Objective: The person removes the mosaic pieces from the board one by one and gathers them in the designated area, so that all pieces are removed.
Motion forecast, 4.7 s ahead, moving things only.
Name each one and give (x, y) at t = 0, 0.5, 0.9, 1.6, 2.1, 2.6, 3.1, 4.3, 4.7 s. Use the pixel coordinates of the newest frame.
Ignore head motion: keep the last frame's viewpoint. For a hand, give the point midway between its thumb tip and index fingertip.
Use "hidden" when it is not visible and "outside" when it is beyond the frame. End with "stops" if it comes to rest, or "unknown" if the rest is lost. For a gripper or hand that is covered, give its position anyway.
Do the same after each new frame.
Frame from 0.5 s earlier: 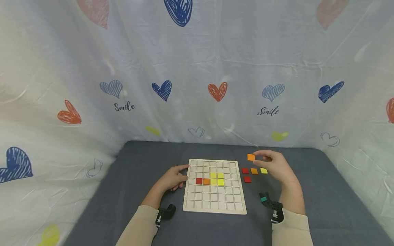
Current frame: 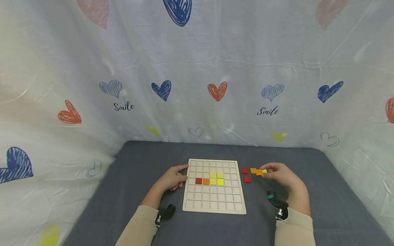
yellow square tile: (213, 175) (213, 175) (213, 175) (213, 175) (213, 175) (213, 175) (213, 175) (222, 161) (235, 157)
right hand: (260, 173) (259, 180) (258, 172) (240, 159) (222, 164) (213, 174) (213, 174) (223, 161) (236, 157)

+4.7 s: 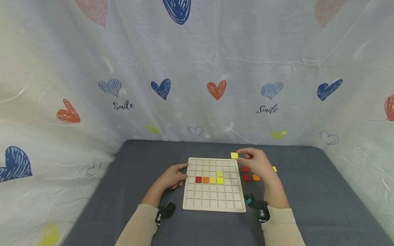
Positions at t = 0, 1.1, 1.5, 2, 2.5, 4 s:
yellow square tile: (235, 155) (266, 169) (266, 177) stops
right hand: (236, 156) (267, 170) (268, 177) (268, 172) (264, 160) (221, 174)

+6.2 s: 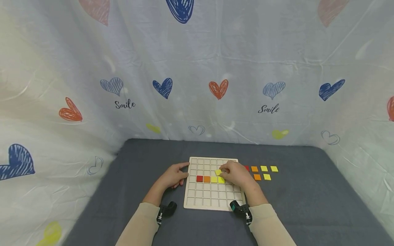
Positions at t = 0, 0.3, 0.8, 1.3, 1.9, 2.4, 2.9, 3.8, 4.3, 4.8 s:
yellow square tile: (219, 172) (222, 167) (240, 160) (265, 163) (277, 174) stops
right hand: (217, 172) (221, 168) (241, 161) (266, 166) (279, 175) (278, 176) (277, 175) (265, 158) (231, 159) (205, 170)

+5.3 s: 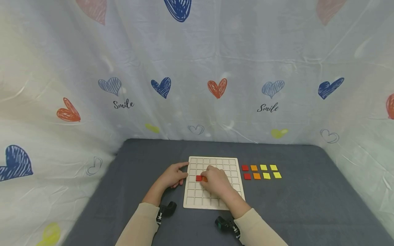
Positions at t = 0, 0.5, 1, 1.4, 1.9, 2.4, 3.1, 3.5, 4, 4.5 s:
red square tile: (199, 178) (198, 178) (201, 172) (215, 168) (236, 169) (249, 181) (249, 187) stops
right hand: (199, 179) (199, 178) (201, 173) (215, 170) (238, 171) (250, 183) (250, 187) (251, 176) (236, 168) (217, 170)

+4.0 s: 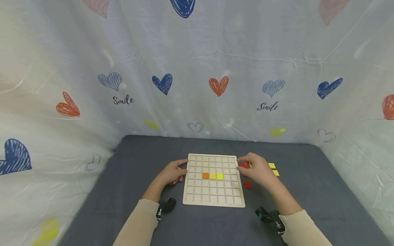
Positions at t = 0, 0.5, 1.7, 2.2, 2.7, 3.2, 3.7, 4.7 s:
orange square tile: (206, 176) (206, 176) (205, 175) (210, 167) (226, 163) (245, 164) (257, 173) (257, 184)
right hand: (236, 165) (217, 168) (206, 175) (210, 168) (227, 164) (247, 165) (258, 176) (258, 186)

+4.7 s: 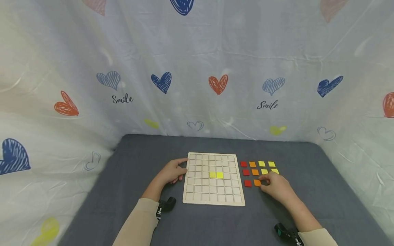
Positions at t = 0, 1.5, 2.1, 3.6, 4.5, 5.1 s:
yellow square tile: (212, 175) (212, 175) (213, 175) (232, 164) (264, 172) (267, 181)
right hand: (258, 184) (221, 167) (214, 176) (233, 165) (266, 174) (270, 183)

